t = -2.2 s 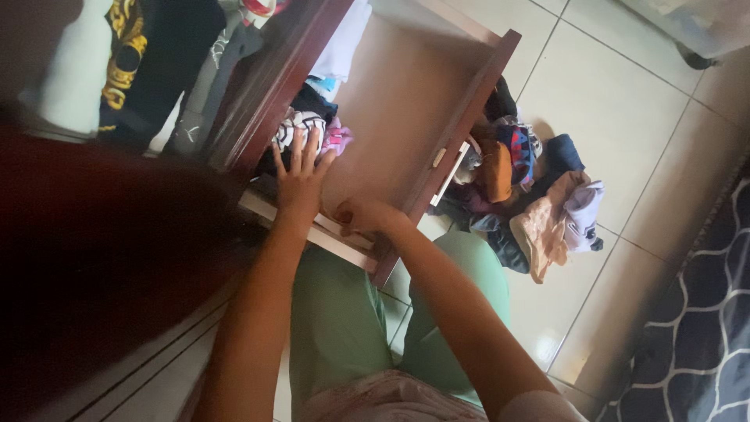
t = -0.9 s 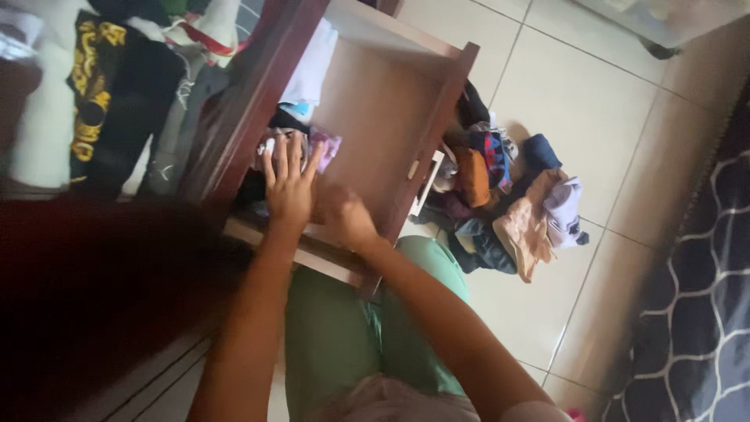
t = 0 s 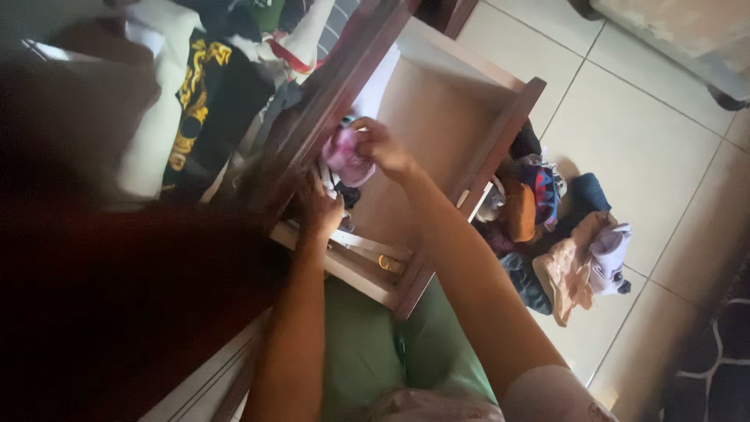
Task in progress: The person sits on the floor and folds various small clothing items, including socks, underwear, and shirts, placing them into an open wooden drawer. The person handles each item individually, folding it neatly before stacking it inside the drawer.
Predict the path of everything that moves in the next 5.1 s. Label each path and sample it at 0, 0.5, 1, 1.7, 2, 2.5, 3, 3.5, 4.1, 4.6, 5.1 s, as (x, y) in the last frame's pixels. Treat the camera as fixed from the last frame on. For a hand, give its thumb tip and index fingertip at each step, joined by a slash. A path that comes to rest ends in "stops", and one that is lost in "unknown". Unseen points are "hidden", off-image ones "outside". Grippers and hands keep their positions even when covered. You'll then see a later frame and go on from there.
pink bunny-print garment: (349, 156) (329, 149) (335, 153) (343, 148) (335, 159) stops
black-and-white striped garment: (327, 176) (311, 180) (313, 178) (316, 176) (310, 169) (313, 183) stops
orange and blue-red rolled underwear bundle: (531, 202) (531, 202) (531, 202) (531, 202) (531, 202) (531, 202) (531, 202) (531, 202) (521, 219) (563, 202) (524, 141)
left hand: (339, 193)/(311, 162) (348, 198)/(310, 171) (337, 185)/(305, 168) (344, 205)/(308, 176) (358, 208)/(328, 178) (391, 229)/(429, 204) (461, 234)/(495, 222) (473, 223)/(498, 218) (482, 217)/(501, 212) (502, 201)/(532, 195) (450, 167)/(488, 143)
right hand: (365, 156)/(352, 134) (340, 154)/(334, 145) (298, 184)/(308, 153) (309, 182)/(320, 146) (324, 196)/(330, 159) (507, 228)/(467, 204) (591, 256)/(547, 231) (546, 225)/(548, 215) (524, 227)/(535, 209) (572, 213)/(576, 190) (552, 147)/(554, 113)

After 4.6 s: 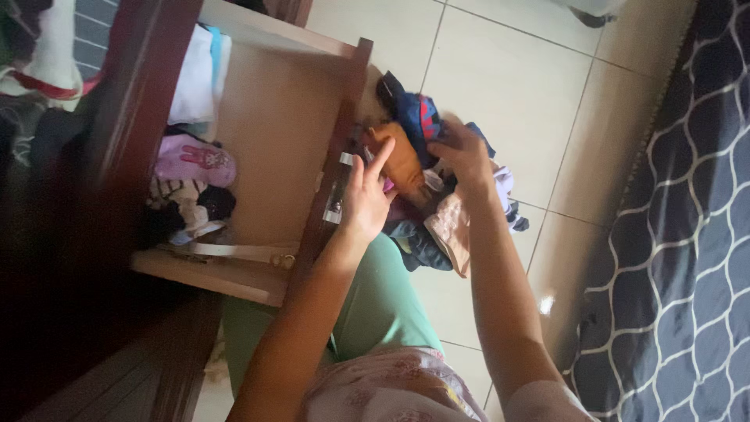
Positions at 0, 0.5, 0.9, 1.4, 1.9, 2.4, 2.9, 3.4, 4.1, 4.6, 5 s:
orange and blue-red rolled underwear bundle: (408, 142) (320, 91) (287, 99) (298, 104) (293, 102) (306, 92) stops
grey, beige and pink folded underwear bundle: hidden hidden hidden hidden hidden hidden hidden (368, 180) (388, 171) (391, 177) (306, 190)
left hand: (355, 157)/(391, 143) (251, 139)/(296, 103) (241, 139)/(259, 110) (272, 148)/(287, 126) (267, 129)/(278, 115) (235, 143)/(264, 116) (316, 177)/(353, 158) (349, 186)/(352, 188) (375, 179)/(376, 174) (383, 200)/(366, 156) (291, 215)/(281, 183)
right hand: (432, 149)/(435, 125) (367, 89)/(361, 52) (321, 79)/(308, 53) (321, 80)/(312, 66) (320, 105)/(321, 102) (352, 61)/(344, 64) (420, 140)/(407, 134) (367, 154)/(373, 144) (397, 162)/(393, 137) (417, 174)/(395, 132) (314, 177)/(292, 149)

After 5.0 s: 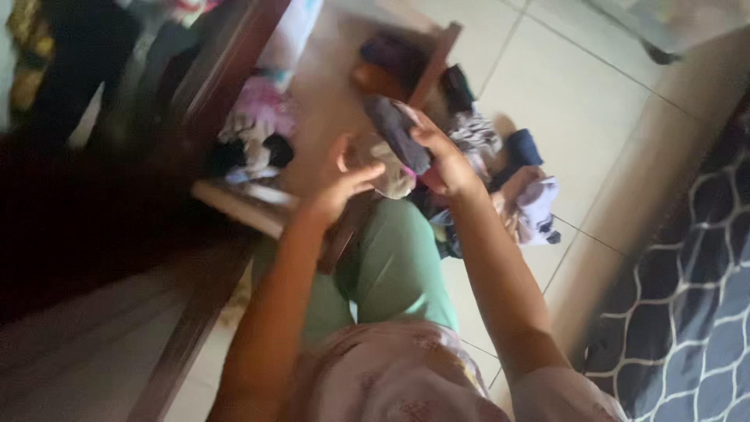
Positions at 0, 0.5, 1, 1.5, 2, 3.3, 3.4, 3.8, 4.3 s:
grey, beige and pink folded underwear bundle: (393, 150) (311, 181) (328, 175) (317, 185) (324, 191) hidden hidden hidden (342, 203)
left hand: (377, 168)/(367, 140) (311, 192)/(274, 153) (328, 196)/(311, 176) (312, 204)/(294, 170) (316, 198)/(307, 176) (313, 191)/(335, 179) (308, 198)/(340, 183) (308, 198)/(343, 182) (318, 203)/(354, 183)
right hand: (417, 133)/(392, 108) (305, 174)/(288, 149) (320, 176)/(310, 154) (316, 205)/(294, 171) (335, 189)/(318, 175) (393, 175)/(366, 165) (406, 180)/(375, 166) (421, 189)/(389, 172) (435, 193)/(394, 174)

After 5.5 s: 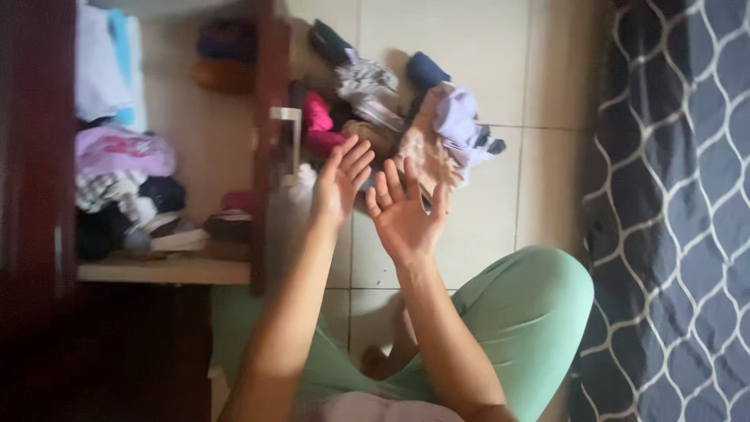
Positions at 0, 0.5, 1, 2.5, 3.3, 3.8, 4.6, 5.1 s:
folded beige underwear stack: (424, 147) (416, 143) (380, 156) (438, 118) (418, 178) (361, 179) (309, 154) (195, 188)
lavender garment: (458, 127) (458, 127) (420, 145) (442, 148) stops
left hand: (334, 150)/(355, 138) (429, 150)/(399, 124) (373, 165)/(372, 167) (410, 148)/(413, 137) (383, 155)/(424, 155) (337, 186)/(346, 156) (292, 194)/(290, 174) (165, 246)/(99, 247)
right hand: (445, 184)/(409, 161) (467, 189)/(441, 165) (461, 192)/(435, 170) (459, 195)/(452, 158) (469, 196)/(440, 168) (429, 182)/(397, 169) (353, 180)/(358, 139) (229, 174)/(208, 128)

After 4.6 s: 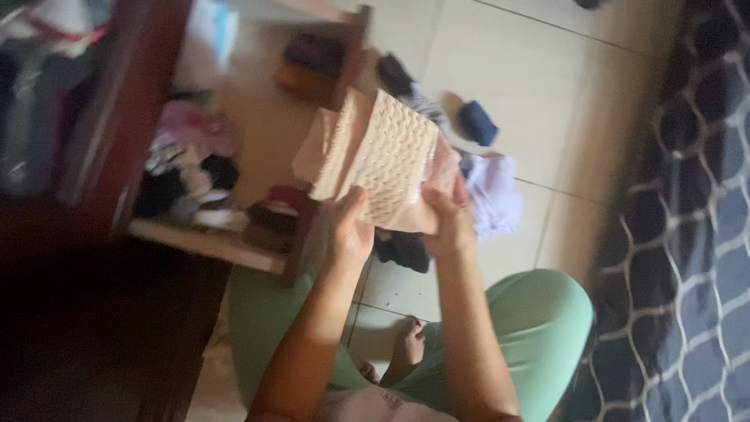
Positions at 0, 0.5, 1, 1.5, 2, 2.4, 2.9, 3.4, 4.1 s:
black-and-white striped garment: (176, 158) (176, 158) (176, 158) (176, 158) (176, 158) (176, 158) (176, 158) (181, 167) (193, 146)
folded beige underwear stack: (381, 162) (287, 169) (226, 173) (238, 198) (234, 199) (248, 200) (232, 202) (243, 211) (252, 192)
left hand: (360, 194)/(362, 175) (234, 217)/(176, 205) (180, 220)/(144, 205) (205, 239)/(174, 221) (198, 222)/(176, 173) (203, 209)/(187, 168) (239, 195)/(185, 151) (242, 211)/(211, 189) (248, 202)/(210, 184)
right hand: (426, 191)/(437, 154) (311, 162)/(303, 118) (230, 156)/(210, 119) (223, 170)/(205, 154) (188, 162)/(176, 144) (226, 165)/(223, 157) (216, 183)/(207, 160) (195, 190)/(178, 123) (204, 139)/(187, 88)

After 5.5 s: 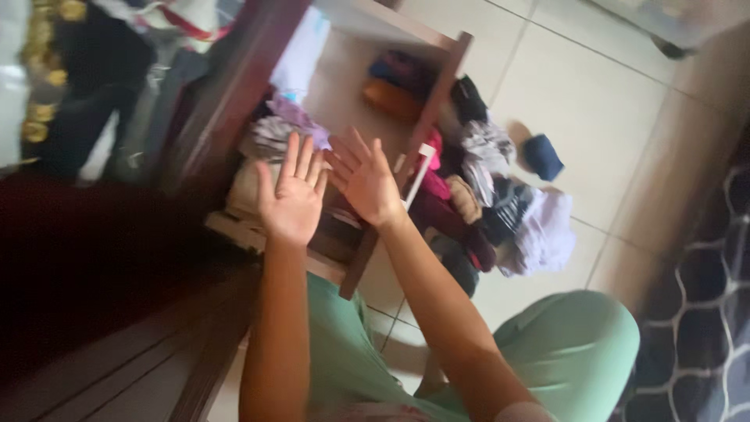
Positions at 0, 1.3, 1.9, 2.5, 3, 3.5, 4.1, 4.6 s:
lavender garment: (541, 232) (539, 237) (547, 221) (516, 223) (518, 216) (561, 213) (517, 236) (538, 254)
left hand: (261, 164)/(297, 135) (482, 223)/(513, 223) (516, 208)/(535, 216) (488, 196)/(517, 193) (489, 206)/(522, 202) (465, 207)/(478, 202) (519, 204)/(545, 203) (503, 200)/(539, 206)
right hand: (380, 140)/(347, 127) (552, 254)/(541, 268) (547, 266)/(566, 240) (559, 264)/(589, 235) (507, 263)/(532, 227) (615, 186)/(590, 183) (538, 289)/(539, 254) (670, 241)/(600, 196)

